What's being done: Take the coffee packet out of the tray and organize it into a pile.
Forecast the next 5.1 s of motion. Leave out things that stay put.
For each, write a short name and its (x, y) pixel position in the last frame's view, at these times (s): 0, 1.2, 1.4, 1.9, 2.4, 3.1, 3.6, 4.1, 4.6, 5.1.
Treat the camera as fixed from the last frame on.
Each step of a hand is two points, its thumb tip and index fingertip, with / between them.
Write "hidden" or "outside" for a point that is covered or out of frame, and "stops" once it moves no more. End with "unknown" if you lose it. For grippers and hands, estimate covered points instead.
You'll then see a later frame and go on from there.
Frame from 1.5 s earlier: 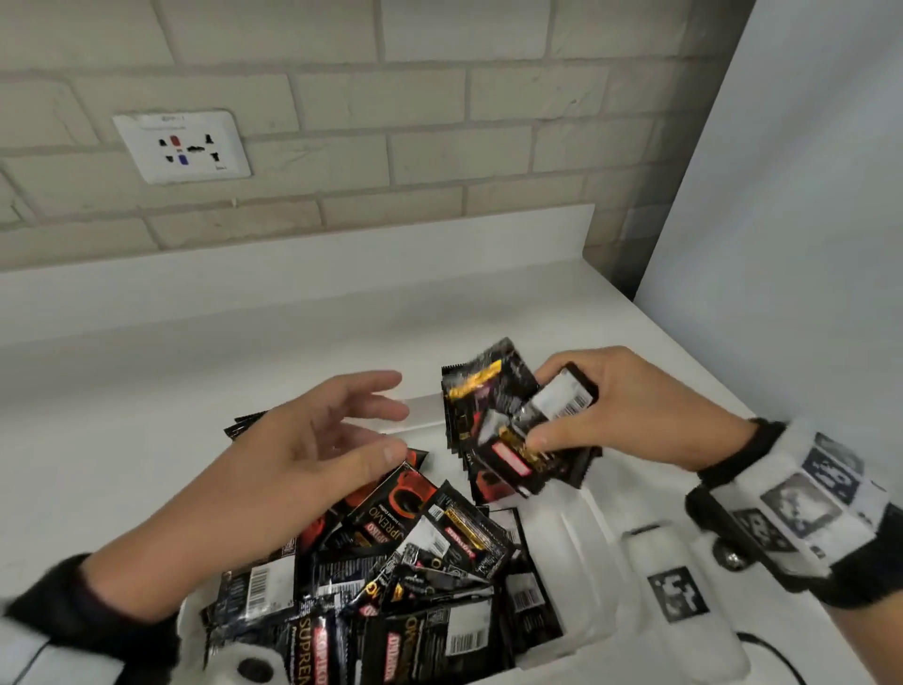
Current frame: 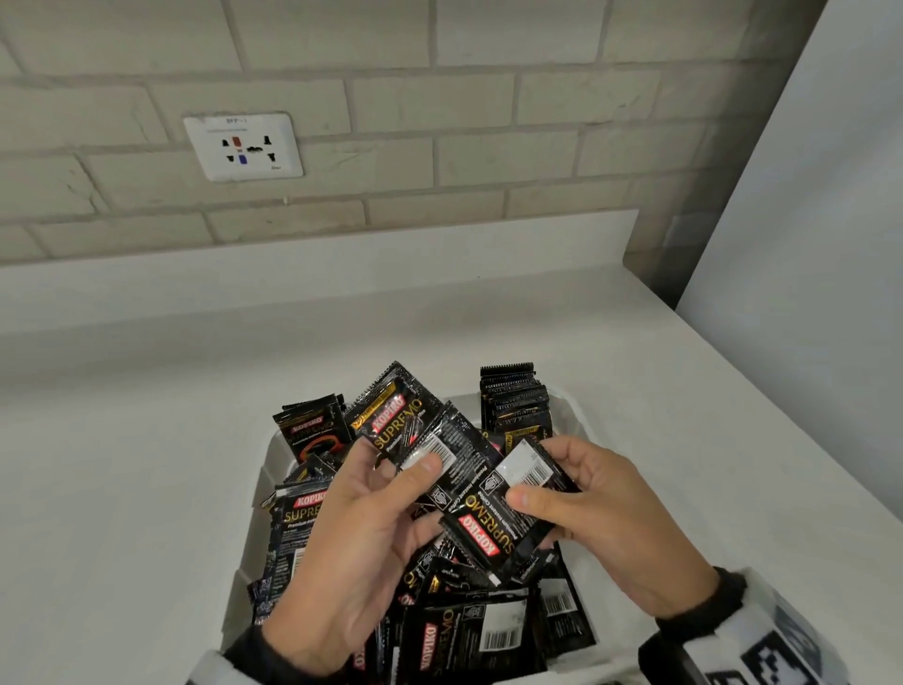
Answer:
small bunch of black coffee packets: (430, 452) (385, 448) (410, 451) (412, 435) (400, 413) (416, 422) (399, 432) (396, 422) (319, 399) (314, 397)
black Kopiko coffee packet: (508, 508) (539, 469) (532, 447) (573, 405) (495, 432) (503, 455) (496, 454) (484, 450) (556, 424) (532, 461)
left hand: (442, 467)/(431, 421) (389, 434)/(410, 439) (424, 446)/(455, 459) (424, 464)/(418, 433) (448, 429)/(448, 400) (471, 468)/(465, 428) (459, 458)/(435, 430) (437, 432)/(425, 420) (318, 391)/(330, 375) (309, 393)/(320, 370)
right hand: (502, 497)/(508, 461) (520, 477)/(527, 453) (559, 455)/(541, 470) (605, 415)/(565, 419) (504, 474)/(468, 460) (495, 445)/(489, 317) (495, 434)/(449, 355) (484, 441)/(483, 334) (556, 417)/(548, 391) (525, 440)/(495, 430)

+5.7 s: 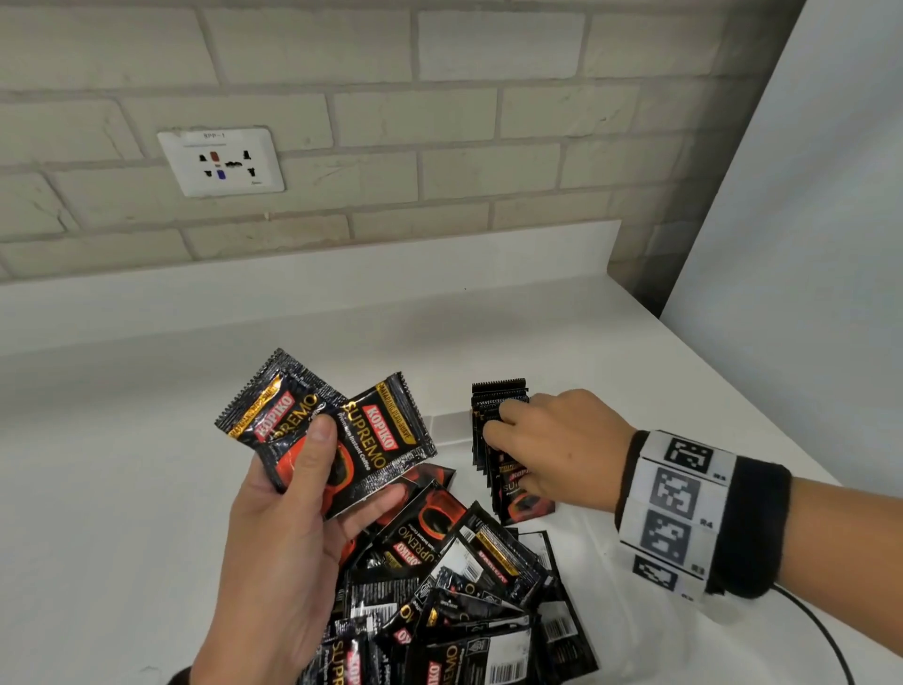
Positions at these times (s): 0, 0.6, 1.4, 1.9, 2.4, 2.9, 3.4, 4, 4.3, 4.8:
small bunch of black coffee packets: (325, 435) (404, 438) (481, 459) (488, 488) (498, 490) (542, 494) (533, 498) (540, 505) stops
black Kopiko coffee packet: (525, 487) (538, 501) (538, 501) (538, 501) (538, 501) hidden hidden hidden hidden hidden
left hand: (322, 430)/(331, 409) (396, 436)/(409, 434) (440, 468)/(413, 411) (441, 480)/(464, 443) (478, 502)/(483, 447) (417, 493)/(417, 435) (420, 517)/(419, 465) (452, 574)/(454, 505) outside/(491, 608) outside/(505, 632)
right hand: (517, 457)/(491, 429) (467, 442)/(466, 416) (565, 425)/(554, 382) (478, 461)/(484, 400) (473, 459)/(433, 371) (530, 462)/(525, 446) (523, 458)/(507, 437) (529, 552)/(522, 525) (514, 559)/(510, 516) (489, 577)/(480, 555)

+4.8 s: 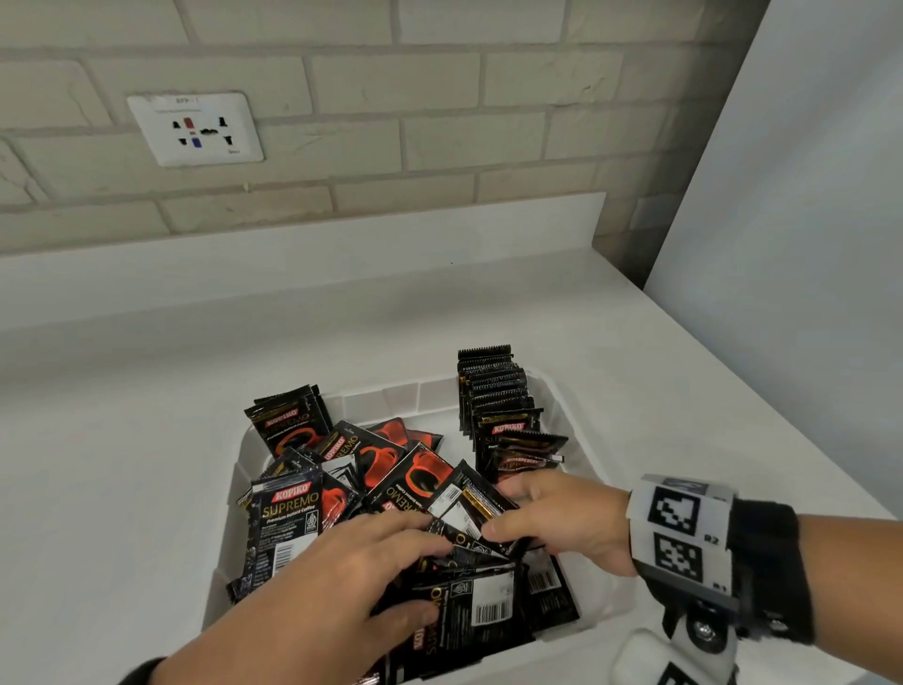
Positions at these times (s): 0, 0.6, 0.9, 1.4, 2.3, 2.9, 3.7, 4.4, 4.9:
large bunch of black coffee packets: (473, 511) (478, 506) (479, 504) (475, 513) (454, 498) (480, 482) (512, 428) (398, 463) (301, 455)
left hand: (433, 651)/(489, 572) (449, 589)/(477, 490) (482, 519)/(496, 453) (515, 426)/(540, 432) (416, 471)/(472, 437) (395, 457)/(444, 418) (422, 452)/(456, 384) (401, 634)/(361, 453) unknown
right hand: (476, 531)/(468, 514) (463, 528)/(469, 496) (457, 533)/(467, 489) (457, 537)/(452, 490) (436, 513)/(442, 470) (477, 488)/(480, 449) (513, 440)/(537, 399) (407, 462)/(388, 399) (554, 491)/(562, 508)

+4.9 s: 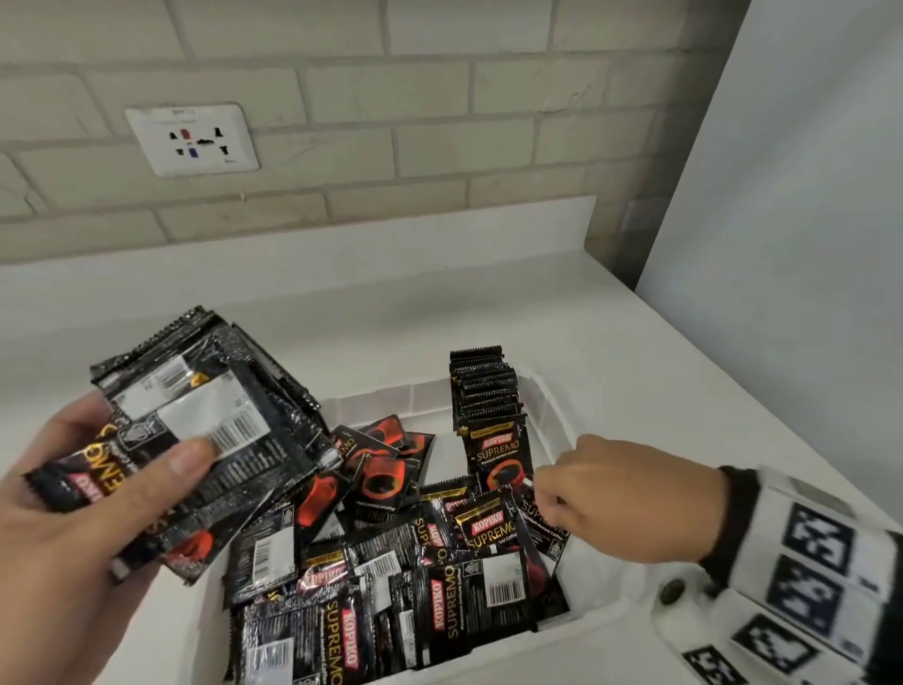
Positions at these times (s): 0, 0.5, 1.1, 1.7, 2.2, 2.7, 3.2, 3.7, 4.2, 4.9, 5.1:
large bunch of black coffee packets: (289, 449) (229, 445) (363, 445) (416, 445) (398, 436) (389, 439) (370, 423) (384, 405) (385, 404) (398, 407) (407, 398)
black Kopiko coffee packet: hidden hidden hidden (449, 464) (447, 475) (438, 494) (473, 486) (451, 457) (453, 452) (457, 474) (462, 465)
right hand: (542, 486)/(551, 503) (538, 550)/(549, 568) (507, 447)/(495, 455) (468, 461)/(469, 427) (472, 449)/(479, 428) (442, 460)/(455, 428) (480, 455)/(484, 404) (468, 481)/(455, 495) (478, 401)/(486, 347) (445, 438)/(432, 387) (453, 432)/(462, 390)

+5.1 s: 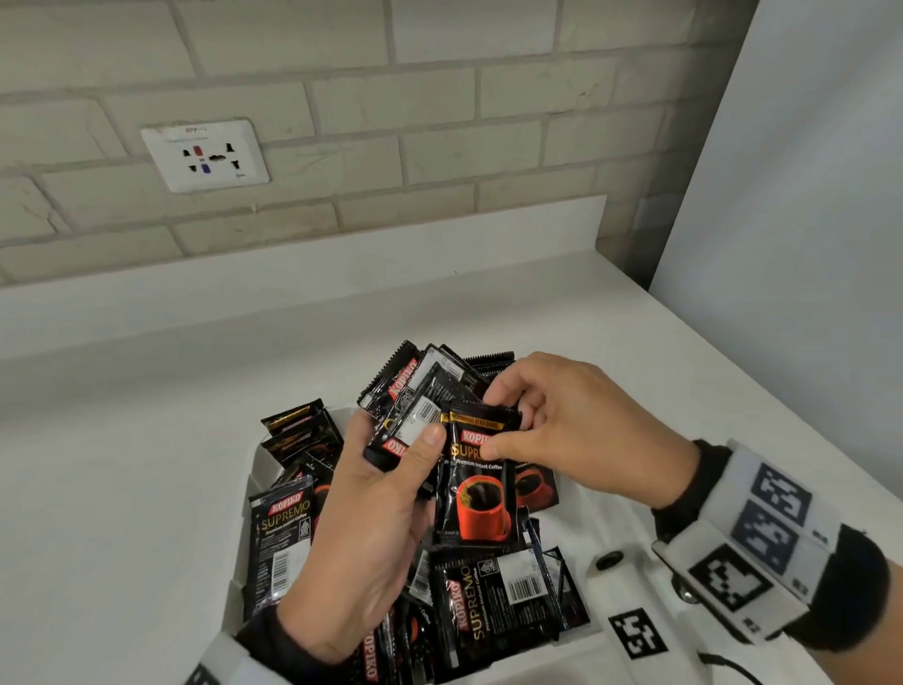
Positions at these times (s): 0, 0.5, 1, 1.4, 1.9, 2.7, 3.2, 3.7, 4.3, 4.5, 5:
large bunch of black coffee packets: (420, 410) (416, 409) (373, 399) (364, 406) (363, 414) (398, 419) (385, 418) (399, 387) (422, 417) (401, 411) (402, 415)
black Kopiko coffee packet: (477, 477) (483, 468) (547, 448) (521, 479) (524, 475) (529, 482) stops
black Kopiko coffee packet: hidden hidden hidden hidden hidden (464, 459) (523, 418) (447, 429) (477, 422) (469, 423) (511, 382)
left hand: (444, 431)/(432, 387) (438, 424)/(396, 404) (375, 399)/(343, 353) (362, 412)/(329, 377) (364, 417)/(325, 400) (422, 448)/(422, 403) (374, 412)/(342, 387) (417, 402)/(399, 366) (436, 433)/(478, 401) (458, 421)/(476, 413) (420, 428)/(427, 424)
right hand: (467, 443)/(476, 400) (475, 438)/(484, 406) (554, 435)/(556, 405) (523, 455)/(514, 452) (515, 449)/(493, 423) (455, 440)/(470, 427) (520, 383)/(520, 368) (442, 391)/(430, 379) (464, 388)/(447, 403) (457, 387)/(444, 382) (514, 352)/(519, 369)

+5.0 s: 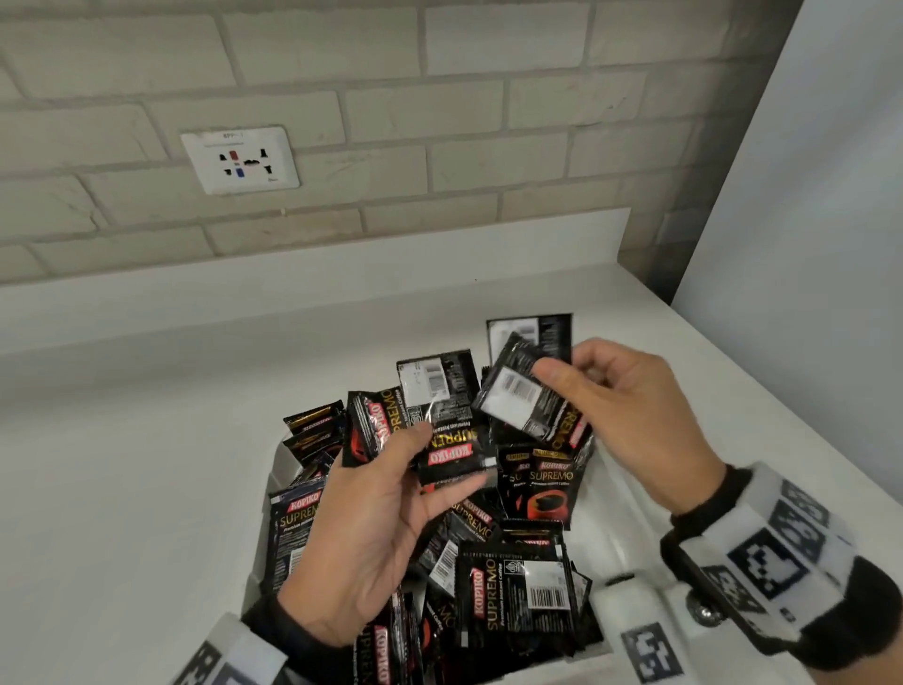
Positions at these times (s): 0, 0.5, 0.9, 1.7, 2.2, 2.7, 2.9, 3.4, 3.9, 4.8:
large bunch of black coffee packets: (423, 421) (446, 453) (430, 472) (432, 411) (433, 438) (275, 407) (202, 385) (202, 399) (227, 410) (355, 388)
black Kopiko coffee packet: (533, 393) (514, 472) (497, 503) (485, 470) (488, 524) (455, 372) (440, 362) (433, 410) (420, 425) hidden
left hand: (442, 434)/(448, 430) (474, 472)/(420, 365) (464, 449)/(506, 458) (460, 458)/(466, 437) (485, 494)/(492, 467) (301, 416)/(297, 406) (206, 404)/(216, 360) (200, 408)/(219, 371) (235, 426)/(242, 383) (356, 400)/(321, 320)
right hand: (538, 364)/(542, 380) (540, 425)/(524, 431) (512, 459)/(506, 462) (532, 419)/(529, 421) (491, 458)/(488, 485) (458, 360)/(481, 341) (425, 344)/(432, 323) (423, 377)/(440, 378) (422, 393)/(418, 385) (425, 389)/(433, 379)

